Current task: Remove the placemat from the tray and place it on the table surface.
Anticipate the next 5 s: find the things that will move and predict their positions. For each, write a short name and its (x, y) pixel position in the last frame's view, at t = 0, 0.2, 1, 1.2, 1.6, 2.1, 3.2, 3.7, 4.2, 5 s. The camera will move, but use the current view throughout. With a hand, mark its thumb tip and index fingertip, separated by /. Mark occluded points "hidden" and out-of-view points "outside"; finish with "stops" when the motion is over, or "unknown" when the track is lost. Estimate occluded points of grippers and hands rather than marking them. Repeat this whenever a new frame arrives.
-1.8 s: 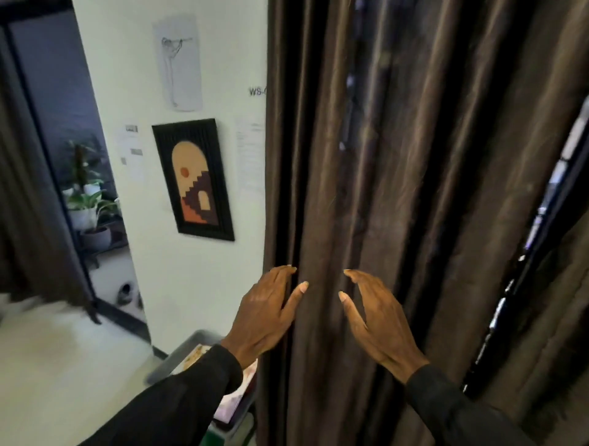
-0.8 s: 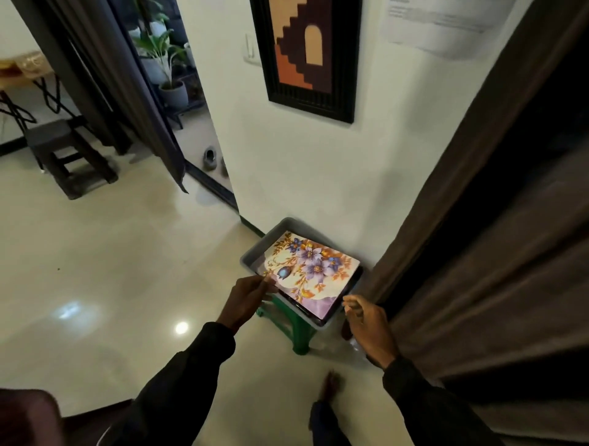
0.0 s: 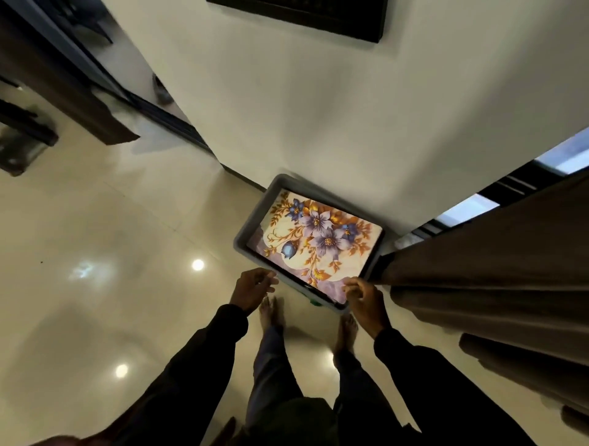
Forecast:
grey plastic tray: (310, 242) (310, 242) (310, 242) (311, 240) (308, 244) (267, 255) outside outside outside outside
floral placemat: (315, 244) (315, 244) (315, 244) (317, 243) (313, 247) (274, 254) outside outside outside outside
left hand: (272, 276)/(274, 278) (261, 259)/(263, 261) (254, 222)/(253, 216) (256, 215)/(253, 206) (253, 218)/(253, 215) (196, 243)/(196, 241) outside outside outside outside
right hand: (350, 290)/(344, 289) (340, 286)/(336, 285) (366, 285)/(364, 286) (363, 278)/(360, 281) (358, 284)/(363, 280) (329, 278)/(333, 275) (125, 364)/(122, 349) outside outside outside

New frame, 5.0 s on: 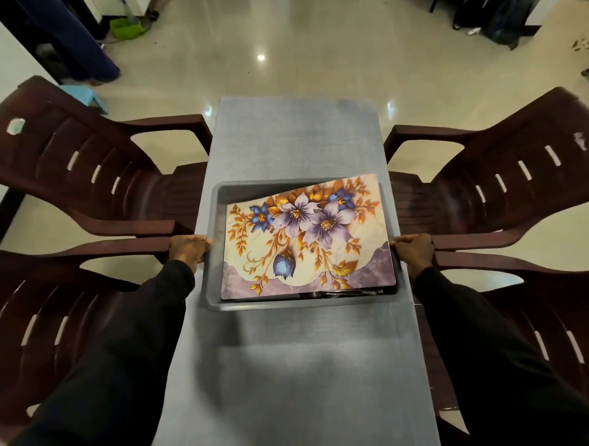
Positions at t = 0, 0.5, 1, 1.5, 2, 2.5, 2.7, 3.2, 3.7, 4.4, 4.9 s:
floral placemat: (308, 241) (307, 241) (309, 242) (330, 243) (322, 242) (319, 298) (319, 346) (311, 440) outside (314, 433) (344, 426)
left hand: (212, 245)/(211, 244) (211, 238)/(208, 238) (233, 250)/(229, 245) (246, 264)/(247, 262) (244, 252)/(242, 249) (216, 319)/(211, 313) (214, 372)/(209, 367) outside outside outside outside/(296, 434)
right hand: (385, 244)/(392, 242) (394, 240)/(397, 237) (375, 238)/(385, 238) (405, 242)/(413, 244) (406, 242)/(413, 241) (418, 297)/(424, 292) (421, 343)/(428, 337) (408, 434)/(415, 429) outside/(408, 443) outside/(364, 422) outside

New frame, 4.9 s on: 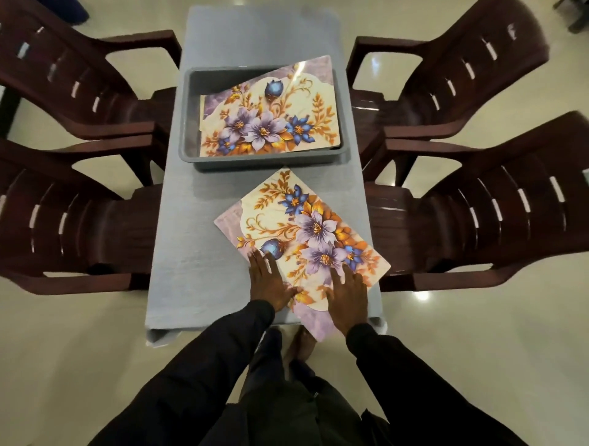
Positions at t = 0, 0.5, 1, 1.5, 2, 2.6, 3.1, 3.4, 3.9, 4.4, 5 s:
floral placemat: (302, 248) (315, 246) (317, 241) (318, 242) (320, 244) (321, 244) (321, 245) (321, 245) (322, 246) (328, 244) (328, 244)
left hand: (302, 284)/(264, 252) (298, 273)/(289, 236) (306, 321)/(299, 276) (305, 321)/(302, 278) (308, 320)/(304, 277) (306, 321)/(303, 279) (306, 323)/(301, 280) (306, 320)/(302, 278) (309, 322)/(302, 279) (280, 261)/(278, 258) (215, 147)/(218, 147)
right hand: (327, 290)/(334, 270) (338, 311)/(336, 286) (329, 315)/(333, 285) (338, 313)/(334, 284) (340, 316)/(335, 287) (341, 315)/(335, 289) (342, 313)/(336, 286) (339, 315)/(335, 288) (336, 319)/(336, 291) (337, 253)/(333, 250) (325, 135)/(320, 138)

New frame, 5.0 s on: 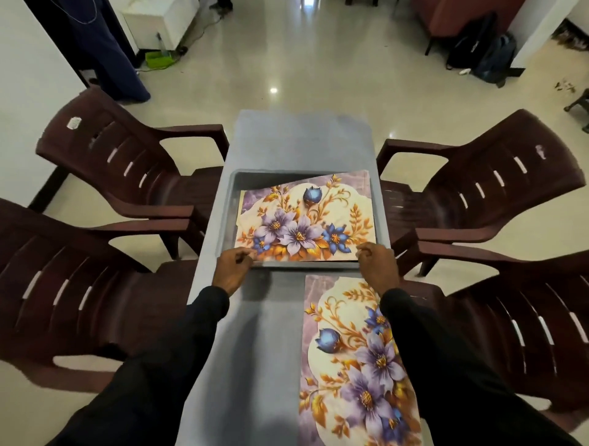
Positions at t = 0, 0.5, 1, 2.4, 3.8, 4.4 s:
floral placemat: (306, 220) (305, 220) (319, 220) (279, 311) (264, 357) (235, 367)
left hand: (254, 257)/(257, 257) (247, 228)/(243, 224) (256, 237)/(254, 233) (194, 324)/(190, 314) (193, 390)/(194, 373) (227, 394)/(219, 346)
right hand: (364, 253)/(358, 254) (363, 223)/(370, 225) (379, 227)/(386, 229) (355, 327)/(363, 321) (280, 398)/(288, 370) (259, 443)/(258, 395)

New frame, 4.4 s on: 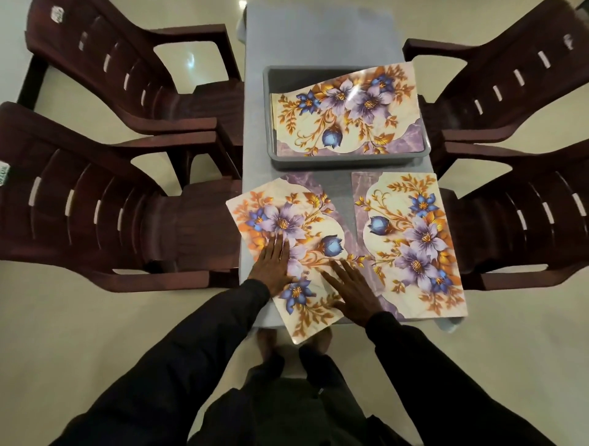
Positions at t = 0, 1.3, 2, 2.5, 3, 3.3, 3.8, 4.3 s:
floral placemat: (302, 252) (297, 243) (294, 243) (294, 245) (294, 244) (295, 246) (290, 254) (290, 254)
left hand: (300, 273)/(283, 237) (263, 325)/(262, 280) (262, 323)/(261, 283) (263, 325)/(260, 284) (261, 327)/(260, 287) (256, 346)/(260, 299) (268, 288)/(268, 283) (280, 183)/(285, 180)
right hand: (332, 306)/(327, 272) (312, 331)/(303, 295) (313, 337)/(303, 303) (314, 339)/(303, 304) (314, 341)/(304, 305) (314, 337)/(305, 299) (314, 291)/(315, 277) (362, 188)/(355, 186)

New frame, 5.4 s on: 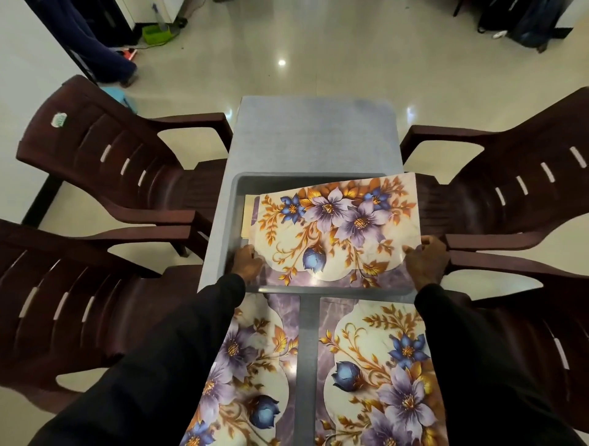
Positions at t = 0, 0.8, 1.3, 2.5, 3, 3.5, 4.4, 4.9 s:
floral placemat: (333, 234) (310, 235) (220, 331) outside outside outside outside (4, 73)
left hand: (260, 261)/(263, 258) (216, 250)/(214, 239) (115, 351)/(119, 337) outside outside outside outside outside
right hand: (405, 247)/(414, 245) (397, 260)/(410, 255) (319, 355)/(329, 347) outside outside outside outside (23, 98)/(35, 102)

